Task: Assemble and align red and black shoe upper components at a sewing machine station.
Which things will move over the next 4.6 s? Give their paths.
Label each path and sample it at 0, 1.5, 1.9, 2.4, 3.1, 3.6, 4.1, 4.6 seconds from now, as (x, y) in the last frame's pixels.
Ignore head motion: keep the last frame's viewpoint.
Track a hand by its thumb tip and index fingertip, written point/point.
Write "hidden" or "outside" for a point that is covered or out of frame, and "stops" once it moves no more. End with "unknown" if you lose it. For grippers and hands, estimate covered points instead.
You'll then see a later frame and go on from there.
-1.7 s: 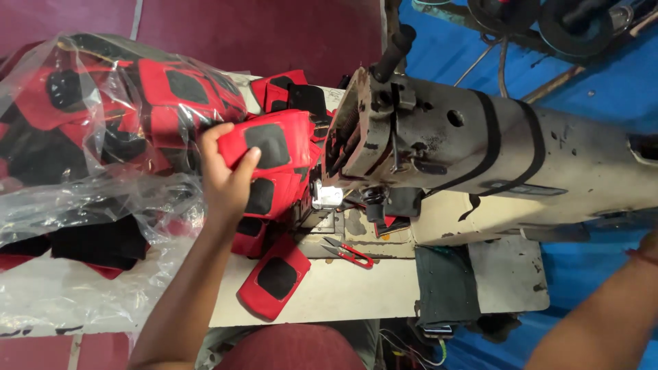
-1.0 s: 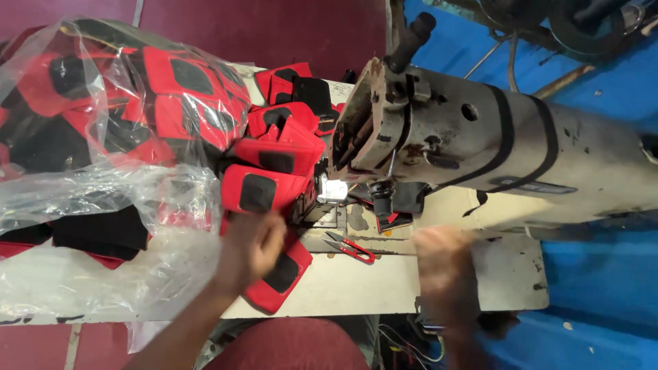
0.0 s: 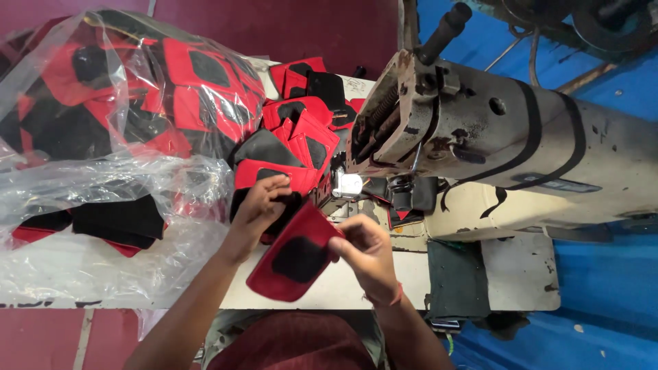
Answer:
red shoe piece with black patch: (296, 255) (288, 180) (290, 180) (294, 164) (296, 171) (296, 163) (293, 172) (293, 173)
red shoe piece with black patch and backing: (272, 181) (252, 215) stops
red thread snips: hidden hidden (354, 239) (365, 241) (327, 221) (338, 228) (373, 237) (366, 228)
left hand: (280, 205)/(284, 180) (306, 192)/(308, 185) (312, 191)/(312, 187) (316, 180)/(316, 181) (307, 211)/(305, 192) (289, 184)/(281, 155) (247, 137)/(281, 138) (280, 165)/(280, 146)
right hand: (333, 242)/(335, 235) (331, 233)/(334, 204) (353, 247)/(360, 230) (363, 245)/(372, 239) (332, 223)/(325, 228) (333, 236)/(333, 227) (368, 252)/(381, 233) (358, 246)/(369, 231)

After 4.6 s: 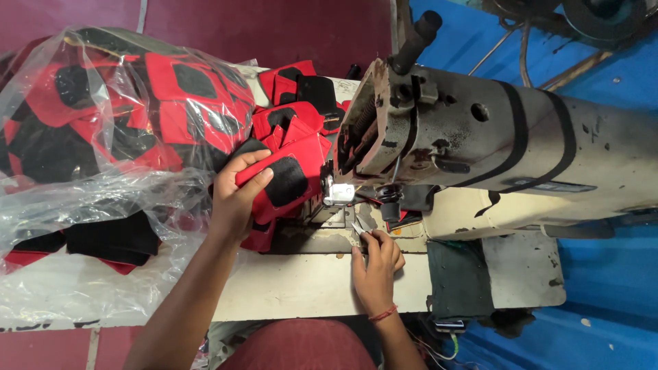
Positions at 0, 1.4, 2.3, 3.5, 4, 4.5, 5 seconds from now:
red shoe piece with black patch: (284, 181) (299, 215) (356, 206) (349, 196) (329, 171) (328, 163) (327, 159)
red thread snips: (362, 232) (372, 241) stops
left hand: (269, 173)/(269, 155) (292, 194)/(282, 177) (321, 222)/(316, 193) (317, 205)/(315, 184) (315, 174)/(317, 156) (321, 165)/(329, 162) (321, 161)/(328, 157)
right hand: (354, 250)/(365, 235) (329, 235)/(333, 206) (387, 218)/(399, 193) (379, 200)/(388, 187) (378, 183)/(383, 173) (376, 183)/(385, 174) (373, 178)/(383, 170)

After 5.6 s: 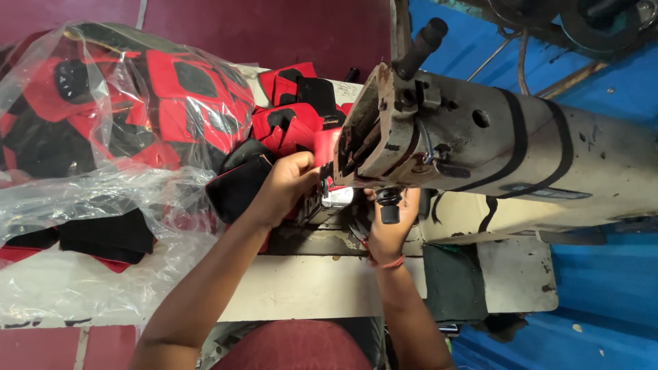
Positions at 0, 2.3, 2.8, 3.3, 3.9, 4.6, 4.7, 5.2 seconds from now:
red shoe piece with black patch: (328, 156) (274, 211) (285, 226) (283, 230) (288, 221) (289, 193) (289, 188) (293, 180)
left hand: (322, 171)/(326, 176) (285, 235)/(288, 220) (304, 242)/(299, 225) (300, 245)/(294, 226) (295, 235)/(296, 230) (294, 207)/(297, 205) (293, 201)/(296, 199) (276, 198)/(276, 186)

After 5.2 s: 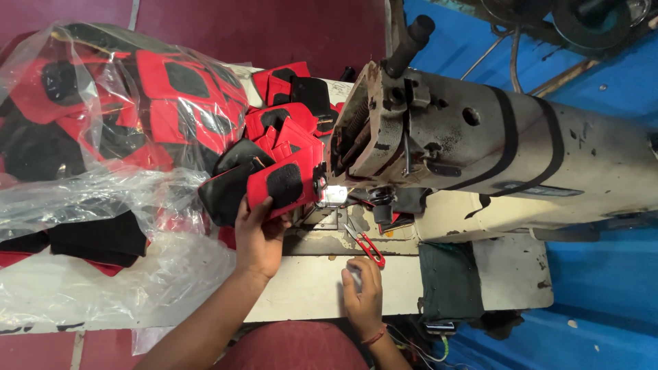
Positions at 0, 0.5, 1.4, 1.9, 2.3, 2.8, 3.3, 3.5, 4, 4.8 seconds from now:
red shoe piece with black patch: (284, 184) (283, 189) (349, 219) (351, 218) (354, 210) (349, 196) (327, 174) (325, 173) (319, 160) (322, 155)
left hand: (267, 201)/(266, 190) (265, 206)/(252, 179) (315, 223)/(312, 202) (315, 221)/(312, 205) (309, 233)/(309, 215) (312, 212)/(310, 200) (307, 195)/(308, 182) (309, 194)/(310, 182) (309, 185)/(311, 177) (318, 172)/(316, 181)
right hand: (346, 273)/(350, 264) (346, 274)/(349, 266) (375, 238)/(390, 210) (378, 235)/(394, 206) (382, 218)/(397, 191) (385, 195)/(387, 181) (389, 180)/(397, 157) (383, 178)/(390, 159) (383, 175)/(382, 164) (373, 188)/(386, 169)

